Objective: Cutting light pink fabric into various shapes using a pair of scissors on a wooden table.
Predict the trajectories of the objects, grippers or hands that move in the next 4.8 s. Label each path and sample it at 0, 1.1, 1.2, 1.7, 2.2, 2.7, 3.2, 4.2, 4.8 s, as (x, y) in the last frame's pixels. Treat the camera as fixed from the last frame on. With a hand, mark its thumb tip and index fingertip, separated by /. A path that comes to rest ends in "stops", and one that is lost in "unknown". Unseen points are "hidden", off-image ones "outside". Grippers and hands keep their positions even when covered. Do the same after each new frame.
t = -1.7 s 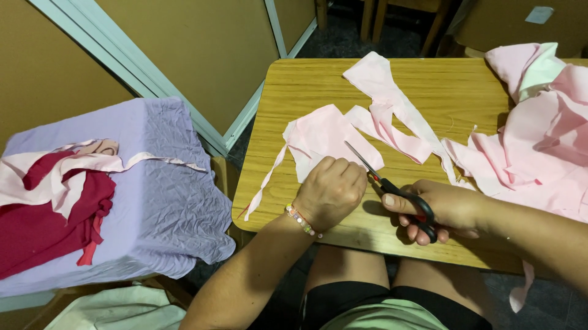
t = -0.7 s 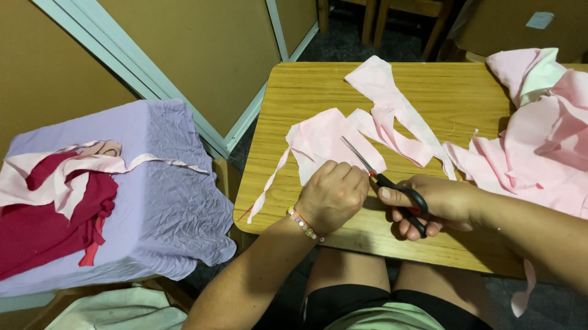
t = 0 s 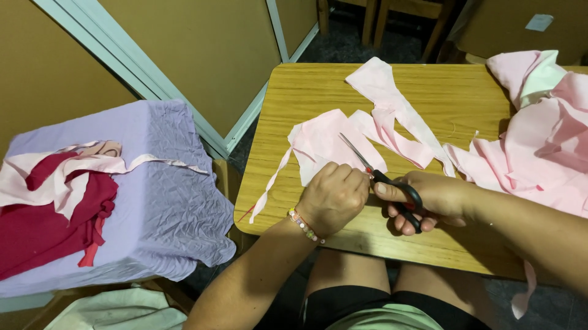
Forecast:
black-handled scissors: (372, 172) (374, 173) (374, 172) (374, 170) (380, 151) (384, 152) (382, 152) (383, 157) (385, 156)
light pink fabric piece with thin tail: (324, 144) (333, 158) (333, 157) (328, 143) (331, 107) (341, 110) (335, 114) (338, 119) (340, 120)
left hand: (363, 187)/(361, 188) (327, 134)/(320, 122) (326, 136)/(321, 124) (330, 124)/(326, 121) (336, 85)/(326, 89) (346, 96)/(345, 82) (333, 99)/(338, 85) (338, 105)/(345, 69) (340, 104)/(346, 68)
right hand: (370, 187)/(392, 215) (371, 191)/(395, 213) (374, 190)/(395, 212) (381, 210)/(398, 216) (390, 200)/(391, 189) (389, 198)/(395, 189) (391, 202)/(403, 193) (388, 204)/(404, 195) (394, 205)/(409, 196)

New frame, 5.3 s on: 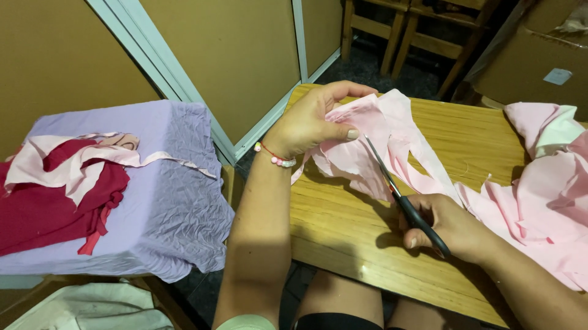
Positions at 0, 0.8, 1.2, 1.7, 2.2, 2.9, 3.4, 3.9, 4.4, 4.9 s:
black-handled scissors: (393, 189) (395, 188) (395, 188) (395, 186) (396, 183) (398, 182) (399, 179) (401, 175) (403, 174) (405, 173)
light pink fabric piece with thin tail: (357, 149) (361, 153) (362, 153) (358, 150) (365, 150) (369, 150) (374, 151) (378, 153) (380, 155) (382, 159)
left hand: (361, 134)/(374, 96) (372, 143)/(385, 92) (370, 140)/(382, 92) (358, 124)/(351, 125) (372, 121)/(362, 123) (371, 120)/(369, 119) (379, 126)/(376, 124) (386, 131)/(385, 129) (389, 131)/(389, 130) (393, 136)/(393, 133)
right hand: (399, 241)/(411, 234) (395, 242)/(411, 231) (392, 235)/(413, 230) (391, 233)/(412, 230) (393, 234)/(409, 225) (386, 230)/(400, 226) (386, 226)/(398, 218) (386, 223)/(397, 216) (388, 218)/(398, 214) (391, 214)/(401, 213)

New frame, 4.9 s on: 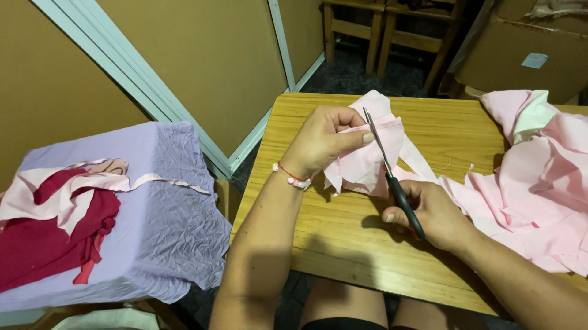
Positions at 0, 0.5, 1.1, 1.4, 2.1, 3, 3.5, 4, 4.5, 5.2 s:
black-handled scissors: (389, 172) (390, 171) (391, 170) (426, 139) (429, 138) (439, 139) (432, 143) (444, 138) (421, 151) (413, 154)
light pink fabric piece with thin tail: (361, 162) (361, 166) (362, 169) (348, 159) (336, 137) (354, 166) (358, 163) (346, 201) (345, 208) (325, 198)
left hand: (369, 138)/(369, 136) (374, 146)/(376, 143) (376, 147)/(377, 143) (342, 124)/(344, 119) (321, 99)/(320, 104) (333, 124)/(334, 123) (335, 127)/(336, 123) (354, 241)/(353, 239) (347, 257)/(345, 259) (317, 228)/(321, 212)
right hand: (378, 215)/(389, 212) (379, 212)/(395, 212) (378, 210)/(396, 214) (404, 174)/(409, 188) (398, 174)/(405, 175) (401, 188)/(408, 173) (402, 187)/(415, 174) (406, 179)/(423, 173) (397, 193)/(407, 184) (395, 197)/(403, 187)

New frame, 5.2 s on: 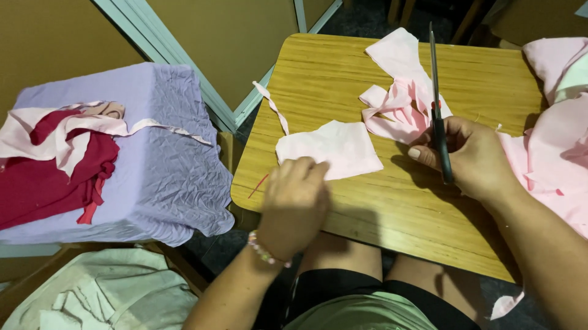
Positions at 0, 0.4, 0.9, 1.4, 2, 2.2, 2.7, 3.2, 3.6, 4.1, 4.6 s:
black-handled scissors: (435, 107) (437, 110) (454, 200) (480, 220) (450, 212) (459, 220) (454, 179) (433, 182) (427, 178) (425, 169) (429, 160)
light pink fabric piece with thin tail: (333, 150) (346, 154) (353, 155) (357, 155) (352, 153) (352, 156) (354, 154) (342, 148) (342, 150) (340, 149) (334, 141)
left hand: (321, 182)/(327, 165) (366, 235)/(383, 174) (337, 174)/(316, 123) (344, 186)/(322, 126) (358, 206)/(361, 186) (337, 183)/(337, 169) (308, 138)/(300, 141) (300, 126)/(293, 128) (306, 134)/(302, 120) (306, 125)/(306, 126) (287, 122)/(294, 99)
right hand: (409, 154)/(418, 144) (409, 165)/(417, 151) (516, 255)/(506, 266) (532, 260)/(516, 264) (498, 252)/(507, 257) (497, 231)/(501, 249) (484, 224)/(459, 220) (467, 228)/(461, 227) (456, 220)/(449, 225) (454, 213)/(439, 217) (456, 204)/(446, 211)

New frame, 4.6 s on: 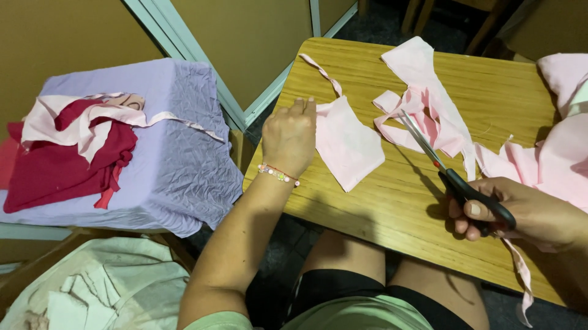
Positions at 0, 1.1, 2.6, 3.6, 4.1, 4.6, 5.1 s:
black-handled scissors: (439, 166) (469, 151) (458, 157) (464, 130) (511, 108) (519, 108) outside
light pink fabric piece with thin tail: (346, 143) (394, 189) (386, 177) (360, 166) (374, 179) (330, 121) (542, 7)
left hand: (302, 121)/(309, 100) (418, 234)/(406, 215) (306, 117)/(304, 115) (316, 107)/(325, 102) (369, 196)/(369, 154) (317, 110)/(337, 110) outside
right hand: (465, 210)/(454, 217) (448, 211)/(459, 204) (452, 214)/(454, 208) (442, 192)/(450, 186) (478, 168)/(483, 175) (487, 165)/(485, 160) (568, 129)/(574, 121)

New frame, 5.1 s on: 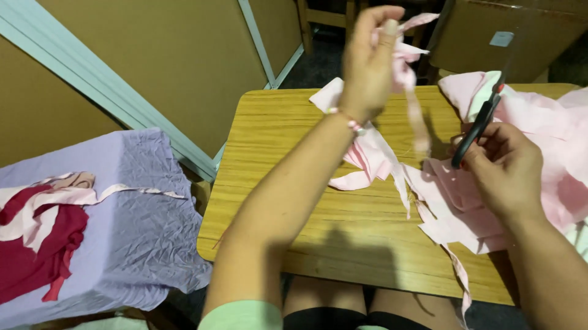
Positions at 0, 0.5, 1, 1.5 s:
black-handled scissors: (497, 89) (476, 97) (410, 125) (404, 135)
light pink fabric piece with thin tail: (401, 57) (379, 112) (363, 121) (363, 121)
long light pink fabric strip: (365, 162) (365, 162) (338, 163) (311, 147)
left hand: (393, 21)/(399, 14) (378, 150)/(371, 134) (328, 201)/(331, 200) (288, 135)/(303, 117)
right hand: (464, 142)/(467, 135) (452, 149)/(459, 146) (426, 161)/(456, 159) (419, 156)/(438, 154)

